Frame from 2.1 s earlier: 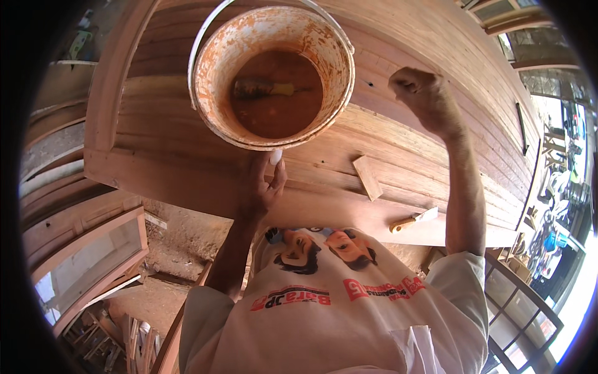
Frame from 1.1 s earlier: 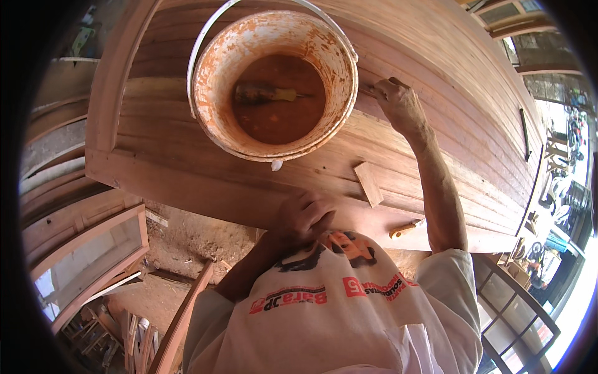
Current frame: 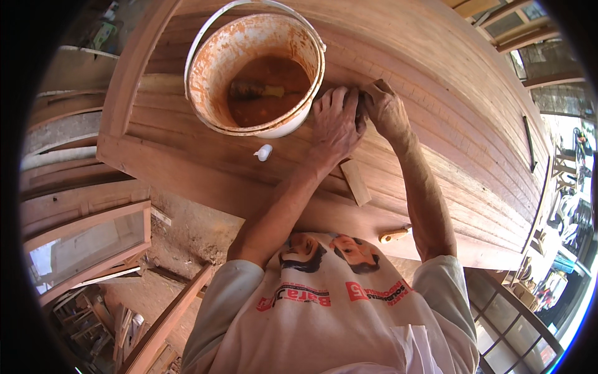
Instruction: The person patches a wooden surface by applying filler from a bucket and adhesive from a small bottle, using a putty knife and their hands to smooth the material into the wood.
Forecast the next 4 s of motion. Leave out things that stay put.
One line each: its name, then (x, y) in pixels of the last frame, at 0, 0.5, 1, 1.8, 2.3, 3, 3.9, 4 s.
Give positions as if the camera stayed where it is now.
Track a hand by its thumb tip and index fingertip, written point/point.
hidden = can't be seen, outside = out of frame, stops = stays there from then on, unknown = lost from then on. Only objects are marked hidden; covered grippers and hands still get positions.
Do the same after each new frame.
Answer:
left hand: (361, 119)/(357, 89) (360, 115)/(359, 87) (360, 116)/(354, 85) (356, 115)/(352, 86) (349, 112)/(352, 86) (353, 111)/(354, 86) stops
right hand: (364, 95)/(362, 89) (367, 94)/(364, 85) (363, 95)/(359, 85) (358, 103)/(355, 84) (351, 107)/(355, 87) (368, 99)/(366, 79) (399, 206)/(409, 205) (391, 224)/(405, 225)

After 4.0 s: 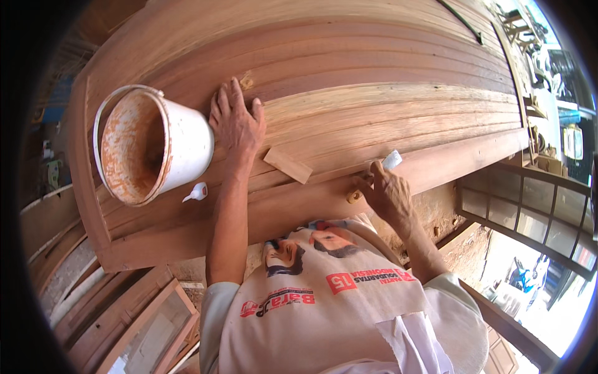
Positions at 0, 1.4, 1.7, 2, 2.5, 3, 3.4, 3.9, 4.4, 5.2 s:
putty knife with wooden handle: (375, 176) (252, 88) (287, 74) (400, 91) (463, 98) (461, 87) (462, 87) (469, 94) (468, 100) (469, 109)
left hand: (257, 100)/(235, 82) (253, 96)/(243, 74) (243, 95)/(230, 78) (232, 95)/(220, 81) (406, 98)/(405, 85) (417, 84)/(422, 76) (416, 86)/(419, 80) (417, 92)/(423, 86) (414, 92)/(423, 85) (421, 91)/(426, 84)
right hand: (357, 179)/(372, 171) (284, 94)/(269, 84) (303, 89)/(295, 77) (394, 104)/(390, 92) (451, 106)/(449, 98) (446, 94)/(444, 86) (447, 95)/(445, 85) (452, 102)/(452, 92) (448, 110)/(448, 98) (430, 94)/(425, 84)

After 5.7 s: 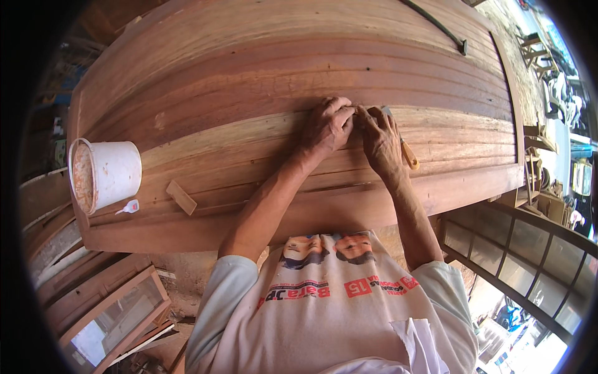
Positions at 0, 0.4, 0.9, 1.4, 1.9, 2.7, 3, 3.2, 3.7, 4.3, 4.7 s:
putty knife with wooden handle: (401, 140) (401, 140) (401, 140) (396, 130) (364, 130) (366, 132) (391, 135) (385, 128) (381, 126) (375, 120) (395, 93)
left hand: (348, 117)/(353, 109) (350, 118)/(354, 109) (348, 118)/(354, 106) (351, 123)/(356, 105) (343, 115)/(347, 98) (345, 114)/(347, 101) (347, 125)/(346, 104) (349, 131)/(346, 105) (349, 133)/(346, 107) (348, 132)/(348, 104) (346, 128)/(342, 100)
right hand: (366, 128)/(359, 108) (364, 127)/(357, 111) (358, 130)/(358, 108) (383, 133)/(390, 112) (365, 142)/(362, 121) (365, 143)/(361, 125) (397, 145)/(389, 131) (393, 140)/(382, 126) (387, 140)/(375, 124) (379, 130)/(368, 117) (398, 102)/(395, 90)

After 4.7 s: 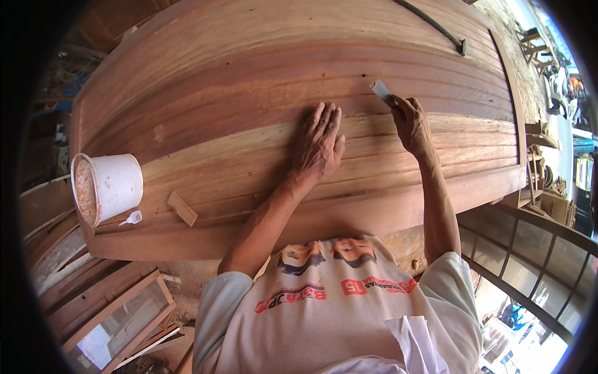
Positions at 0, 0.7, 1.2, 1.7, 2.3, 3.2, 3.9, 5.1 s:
putty knife with wooden handle: (390, 101) (385, 85) (386, 84) (385, 84) (385, 82) (389, 86) (208, 130) (179, 121)
left hand: (342, 136)/(337, 108) (342, 137)/(339, 113) (347, 124)/(342, 104) (362, 76)/(359, 73) (360, 77)/(355, 76) (329, 104)/(321, 92) (168, 149)/(156, 143) (171, 140)/(162, 125)
right hand: (394, 108)/(392, 96) (390, 89)/(386, 79) (391, 88)/(387, 78) (392, 89)/(387, 76) (391, 89)/(386, 76) (393, 91)/(386, 78) (223, 129)/(214, 119) (191, 118)/(185, 114)

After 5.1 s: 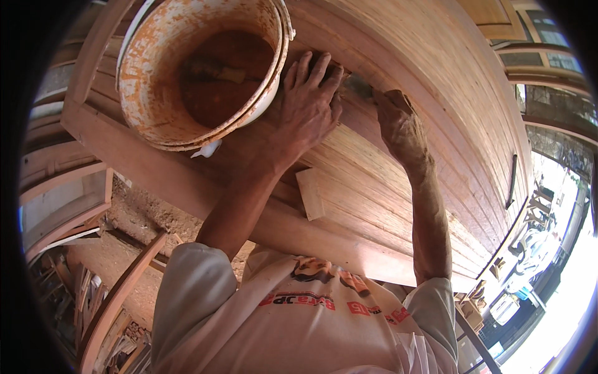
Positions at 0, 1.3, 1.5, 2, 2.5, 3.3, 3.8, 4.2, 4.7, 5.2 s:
putty knife with wooden handle: (370, 95) (358, 101) (365, 100) (447, 185) (477, 201) (473, 193) stops
small flat wood piece: (310, 194) (310, 194) (310, 194) (310, 194) (310, 194) (310, 194) (310, 194) (257, 173) (464, 200) (472, 191)
left hand: (335, 95)/(338, 67) (327, 104)/(329, 76) (326, 98)/(326, 69) (323, 94)/(319, 71) (465, 189)/(471, 179) (462, 184)/(464, 183) (339, 180)/(329, 166) (259, 181)/(236, 169) (448, 191)/(452, 184) (457, 182)/(463, 180)
right hand: (381, 107)/(375, 91) (362, 111)/(356, 94) (367, 112)/(367, 94) (446, 194)/(450, 184) (475, 206)/(479, 199) (472, 200)/(477, 193) stops

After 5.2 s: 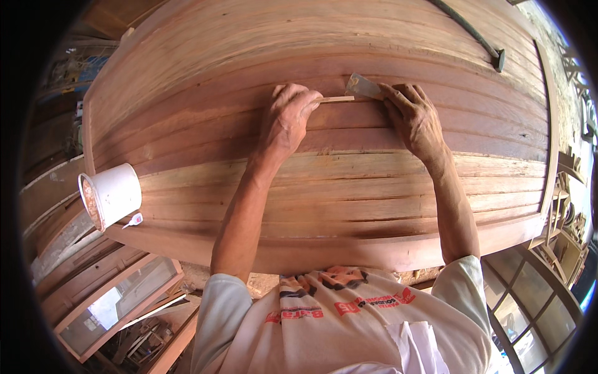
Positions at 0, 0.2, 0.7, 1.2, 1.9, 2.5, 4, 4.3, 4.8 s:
putty knife with wooden handle: (379, 93) (377, 93) (378, 100) (378, 102) (393, 94) (378, 98) (376, 101) (376, 98) (376, 96)
left hand: (314, 106)/(318, 97) (316, 109)/(320, 98) (313, 119)/(321, 106) stops
right hand: (385, 103)/(382, 84) (387, 104)/(381, 85) (386, 117)/(381, 89) (387, 119)/(381, 91) (403, 112)/(396, 87) (387, 114)/(379, 91) (391, 113)/(376, 93) (391, 112)/(376, 88) (386, 104)/(368, 84)

